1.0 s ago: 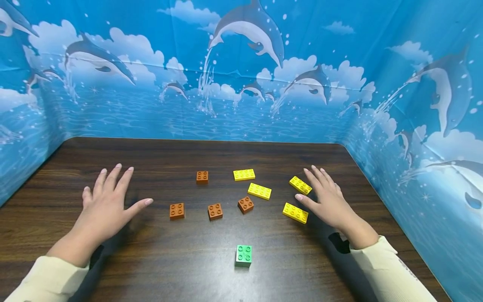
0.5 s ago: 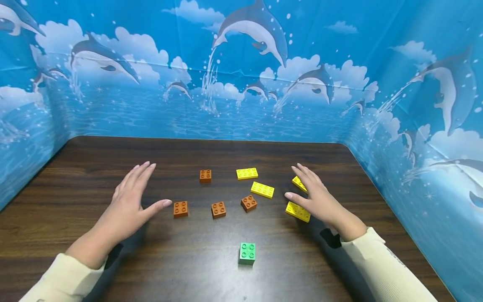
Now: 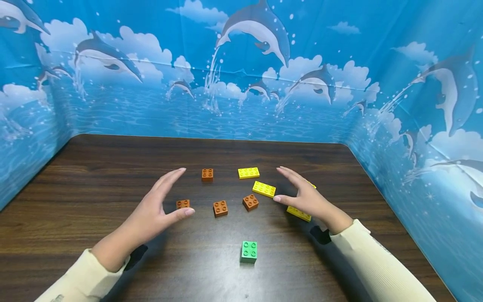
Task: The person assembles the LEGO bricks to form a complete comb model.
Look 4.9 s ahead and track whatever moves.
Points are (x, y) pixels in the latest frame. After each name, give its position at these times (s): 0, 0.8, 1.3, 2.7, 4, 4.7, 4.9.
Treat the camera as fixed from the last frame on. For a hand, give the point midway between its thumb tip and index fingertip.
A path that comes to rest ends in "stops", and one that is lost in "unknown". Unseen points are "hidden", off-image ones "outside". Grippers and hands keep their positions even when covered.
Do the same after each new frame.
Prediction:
brown square LEGO brick: (251, 202) (251, 202) (251, 202) (250, 202) (253, 197) (256, 209) (256, 214)
left hand: (185, 189) (227, 216) (238, 227) (244, 250) (242, 257) stops
right hand: (270, 182) (255, 190) (247, 196) (243, 204) (245, 200) (247, 213) (248, 217)

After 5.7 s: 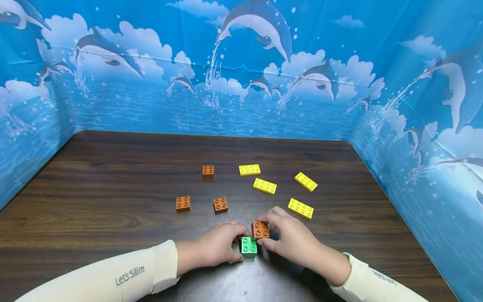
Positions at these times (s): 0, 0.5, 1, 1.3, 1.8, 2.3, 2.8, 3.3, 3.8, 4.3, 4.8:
brown square LEGO brick: (260, 230) (258, 237) (254, 240) (252, 241) stops
right hand: (252, 234) (249, 241) (246, 244) (244, 246) (242, 246) (241, 246) (241, 247) (244, 246) stops

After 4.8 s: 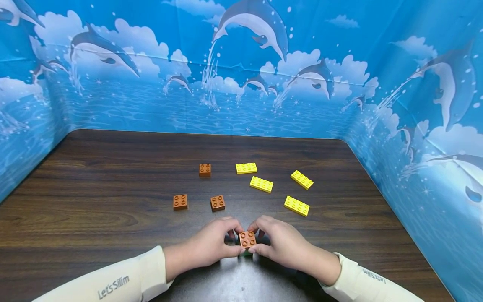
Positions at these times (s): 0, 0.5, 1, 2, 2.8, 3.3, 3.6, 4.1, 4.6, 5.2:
flat yellow rectangular LEGO plate: (297, 206) (297, 206) (297, 206) (297, 206) (297, 206) (296, 204) (296, 204) (296, 204) (290, 201) (276, 205)
right hand: (243, 243) (244, 242) (243, 241) (272, 198) (286, 199) (288, 203) (289, 205) (289, 207) (283, 203) (269, 207)

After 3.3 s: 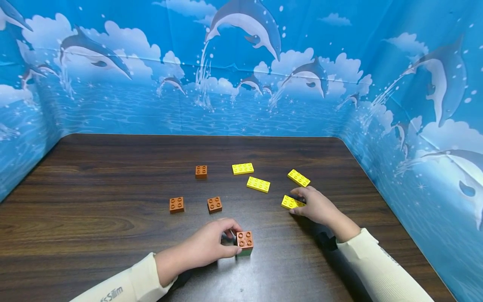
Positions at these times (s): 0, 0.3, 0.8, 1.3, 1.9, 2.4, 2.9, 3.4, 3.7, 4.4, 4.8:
flat yellow rectangular LEGO plate: (293, 204) (293, 204) (293, 204) (287, 201) (273, 206) (265, 212) (260, 221) (257, 230) (255, 236) stops
right hand: (285, 202) (287, 204) (287, 206) (280, 203) (266, 208) (258, 215) (252, 225) (249, 234) (247, 237) stops

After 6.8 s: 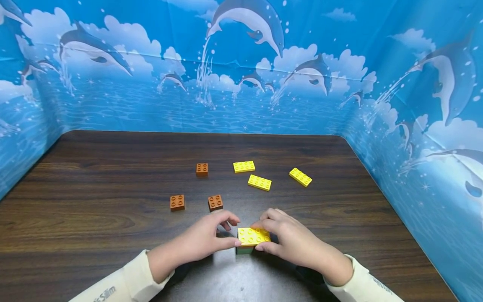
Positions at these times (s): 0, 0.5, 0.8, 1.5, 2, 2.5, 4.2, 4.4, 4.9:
brown square LEGO brick: (177, 202) (177, 202) (177, 202) (177, 202) (177, 202) (176, 203) (181, 196) (187, 196) (202, 201)
left hand: (236, 232) (210, 199) (187, 183) (169, 184) (169, 192) (172, 202) (179, 197) (184, 198) (199, 203)

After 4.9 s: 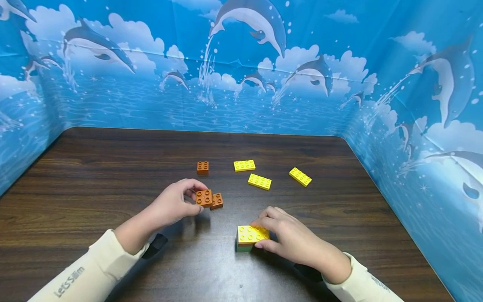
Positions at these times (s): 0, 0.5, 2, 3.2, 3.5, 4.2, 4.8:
brown square LEGO brick: (204, 198) (218, 207) (242, 228) (246, 230) stops
left hand: (200, 200) (214, 209) (238, 232) (241, 235) stops

